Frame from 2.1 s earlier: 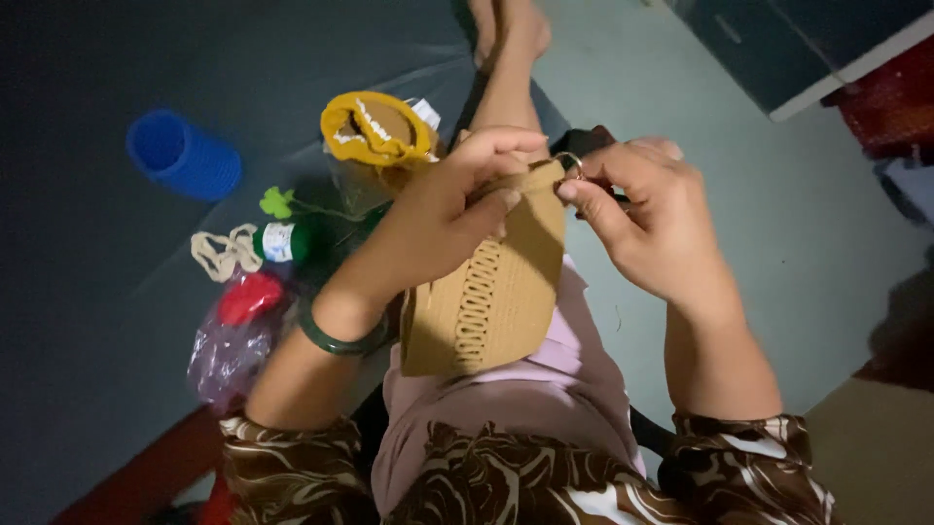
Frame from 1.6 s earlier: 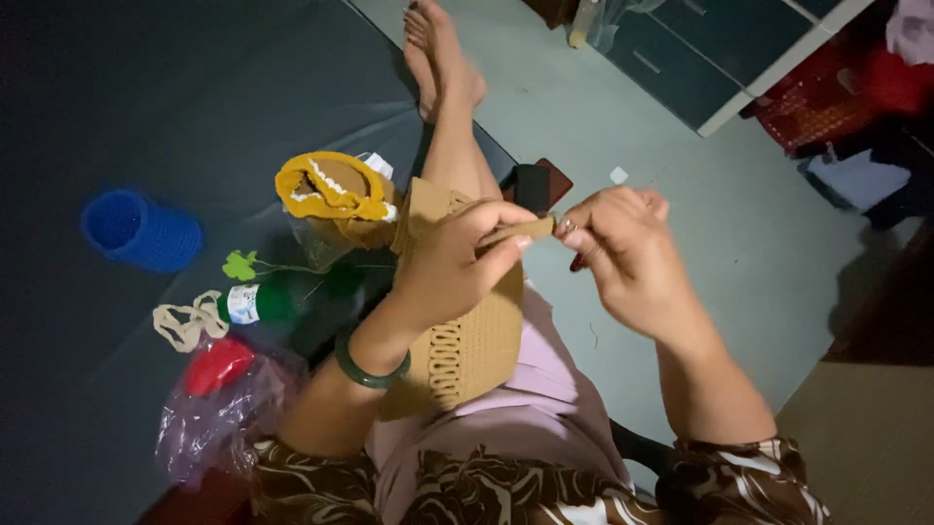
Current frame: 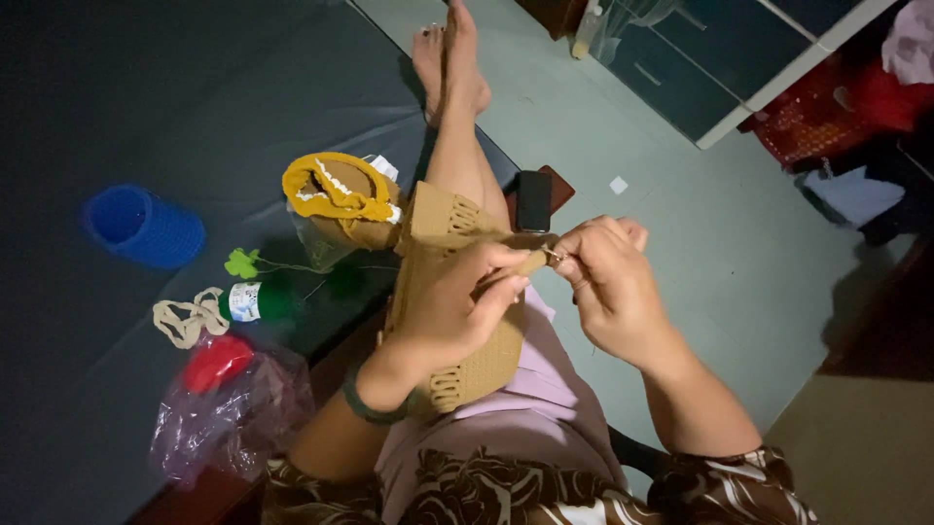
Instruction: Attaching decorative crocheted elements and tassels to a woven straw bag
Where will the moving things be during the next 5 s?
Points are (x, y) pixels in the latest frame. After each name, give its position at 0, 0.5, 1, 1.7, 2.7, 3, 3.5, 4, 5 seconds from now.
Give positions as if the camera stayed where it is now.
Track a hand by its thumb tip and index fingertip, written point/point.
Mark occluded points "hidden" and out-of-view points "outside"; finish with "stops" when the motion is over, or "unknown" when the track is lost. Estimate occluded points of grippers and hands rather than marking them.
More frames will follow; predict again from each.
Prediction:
metal key ring with red charm: (555, 255) (547, 278) (565, 280) (532, 268) (529, 284) (529, 265) (531, 268) (525, 274) (516, 301)
left hand: (517, 282)/(530, 261) (516, 291)/(515, 276) (524, 254)/(538, 232) (511, 261)/(514, 267) (522, 275)/(521, 272) (518, 273)/(517, 271) (529, 283)/(519, 281) (527, 286)/(512, 287) (507, 306)/(504, 297)
right hand: (550, 254)/(552, 262) (542, 279)/(540, 295) (553, 238)/(547, 262) (548, 270)/(539, 267) (532, 274)/(533, 276) (527, 276)/(531, 264) (536, 266)/(545, 264) (532, 267)/(539, 268) (519, 288)/(520, 299)

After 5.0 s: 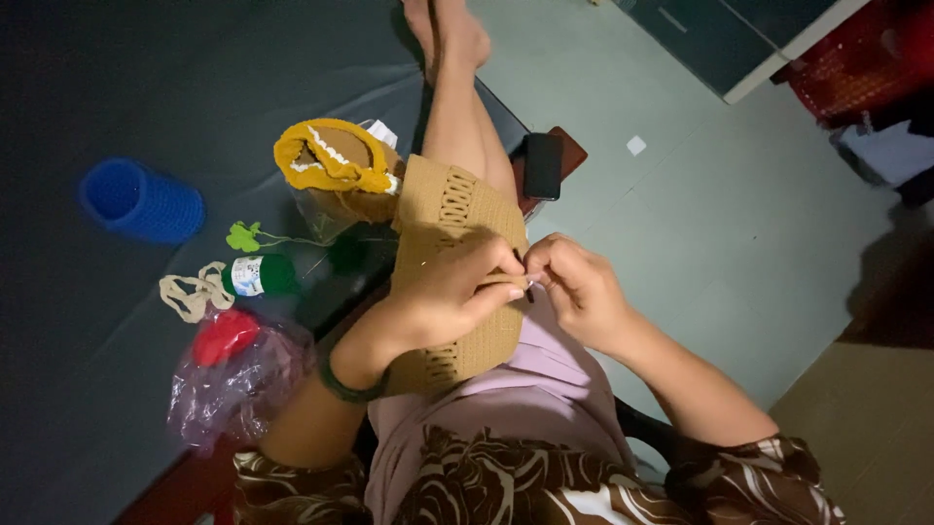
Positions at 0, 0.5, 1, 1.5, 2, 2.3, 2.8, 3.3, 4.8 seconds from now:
metal key ring with red charm: (527, 280) (519, 286) (529, 252) (523, 257) (520, 274) (525, 271) (526, 255) (512, 295) (512, 295)
left hand: (518, 285)/(514, 275) (515, 283)/(511, 274) (503, 253)/(501, 244) (510, 264)/(508, 247) (505, 271)/(505, 263) (506, 273)/(502, 260) (505, 259)/(512, 257) (495, 268)/(495, 281) (496, 282)/(487, 295)
right hand: (530, 265)/(532, 277) (528, 271)/(526, 284) (545, 256)/(531, 239) (523, 241)/(515, 247) (513, 250)/(510, 258) (517, 247)/(517, 262) (533, 235)/(527, 224) (524, 269)/(515, 275) (512, 280)/(514, 281)

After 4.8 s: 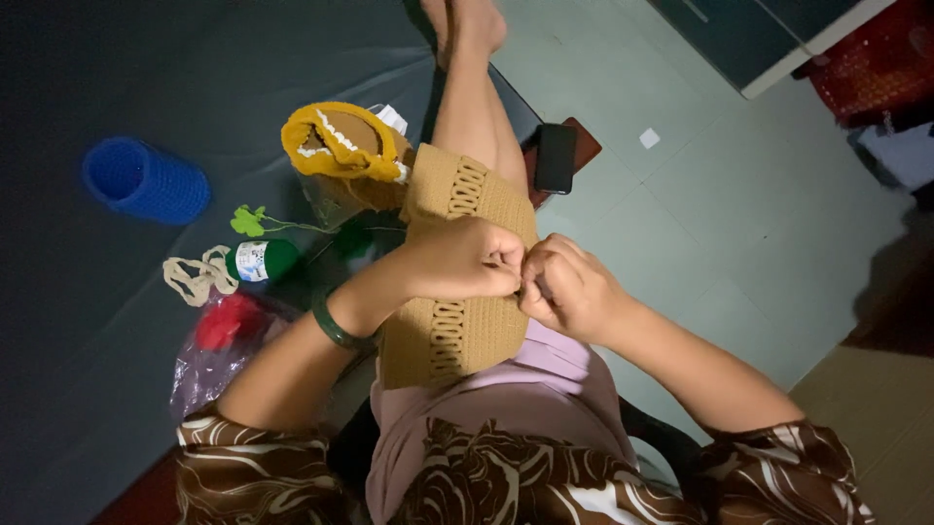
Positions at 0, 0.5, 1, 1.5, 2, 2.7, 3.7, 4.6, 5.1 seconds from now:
metal key ring with red charm: (521, 289) (523, 284) (524, 298) (525, 299) (523, 293) (524, 275) (527, 242) (534, 250) (537, 260)
left hand: (505, 275)/(496, 288) (504, 281)/(500, 287) (505, 275)/(492, 291) (523, 282)/(500, 293) (511, 262)/(522, 280) (518, 254)/(526, 267) (518, 237)/(522, 249) (517, 245)/(519, 245) (516, 238)/(514, 245)
right hand: (522, 273)/(523, 274) (531, 269)/(537, 273) (529, 269)/(528, 270) (536, 275)/(531, 275) (534, 265)/(524, 263) (526, 257)/(532, 270) (535, 234)/(525, 242) (539, 232)/(536, 243) (541, 221)/(528, 234)

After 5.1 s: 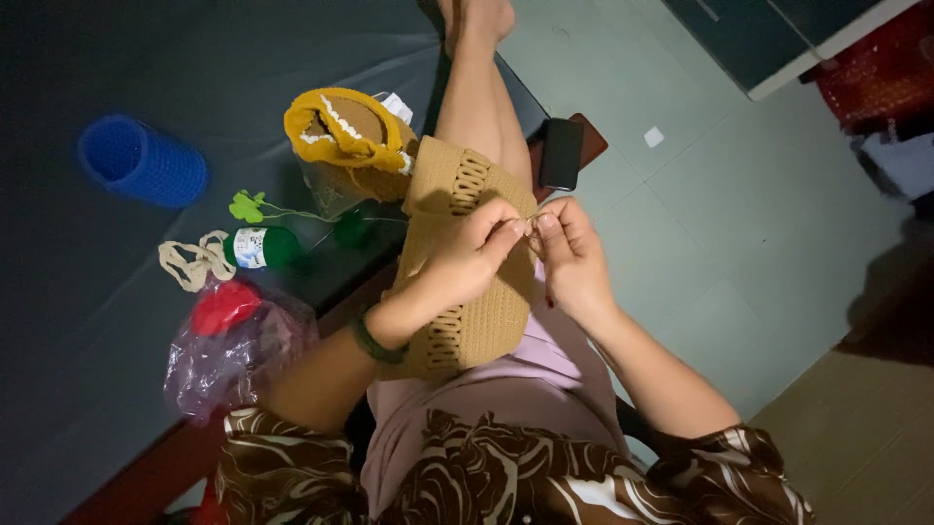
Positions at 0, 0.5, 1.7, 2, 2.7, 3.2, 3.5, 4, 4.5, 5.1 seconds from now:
metal key ring with red charm: (541, 254) (540, 271) (536, 273) (547, 256) (552, 273) (541, 262) (541, 259) (525, 257) stops
left hand: (521, 230)/(519, 237) (513, 229)/(515, 230) (516, 253)/(524, 263) (514, 224)/(519, 228) (510, 241)/(508, 253) (501, 224)/(507, 229) (502, 243)/(514, 230) (501, 250)/(504, 251) (501, 257)/(503, 261) (495, 235)/(503, 243)
right hand: (548, 214)/(534, 227) (530, 229)/(532, 239) (524, 263)/(523, 270) (552, 215)/(536, 217) (530, 248)/(535, 262) (538, 225)/(524, 236) (527, 224)/(533, 213) (530, 246)/(518, 238) (521, 251)/(518, 254) (527, 253)/(526, 256)

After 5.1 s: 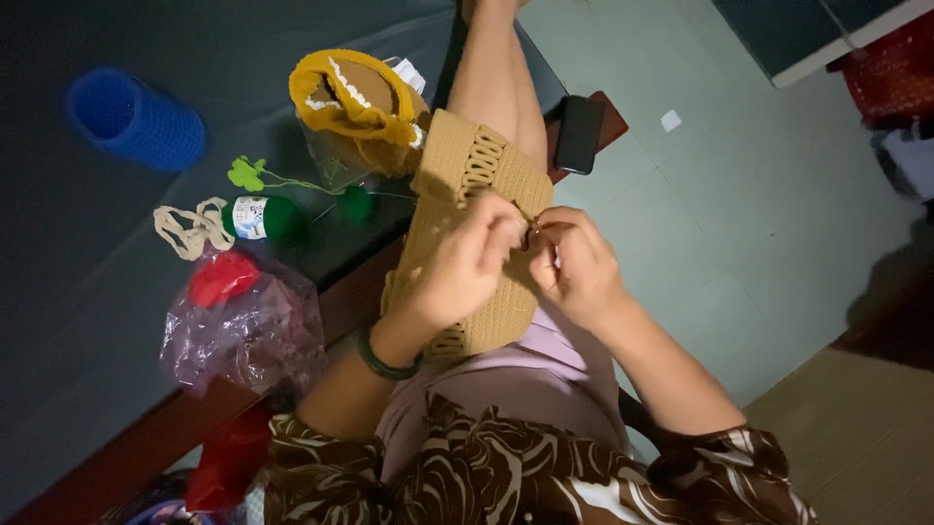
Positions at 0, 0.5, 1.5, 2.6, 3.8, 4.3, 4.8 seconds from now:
tan woven bag: (473, 236) (449, 243) (480, 233) stops
metal key ring with red charm: (543, 241) (523, 233) (533, 231) (546, 227) (658, 139) (667, 124) (641, 157)
dark green crocheted clover: (355, 203) (355, 203) (370, 196) (444, 189) (593, 147) (601, 132) (579, 159)
left hand: (512, 216)/(519, 224) (209, 182)/(219, 182) (364, 205)/(338, 211) (480, 201)/(458, 163) (623, 142)/(611, 108) (635, 128)/(623, 93) (612, 176)/(625, 136)
right hand: (543, 237)/(541, 240) (552, 226)/(556, 233) (583, 225)/(579, 220) (563, 212)/(561, 220) (671, 132)/(665, 135) (676, 123)/(671, 122) (653, 155)/(647, 167)

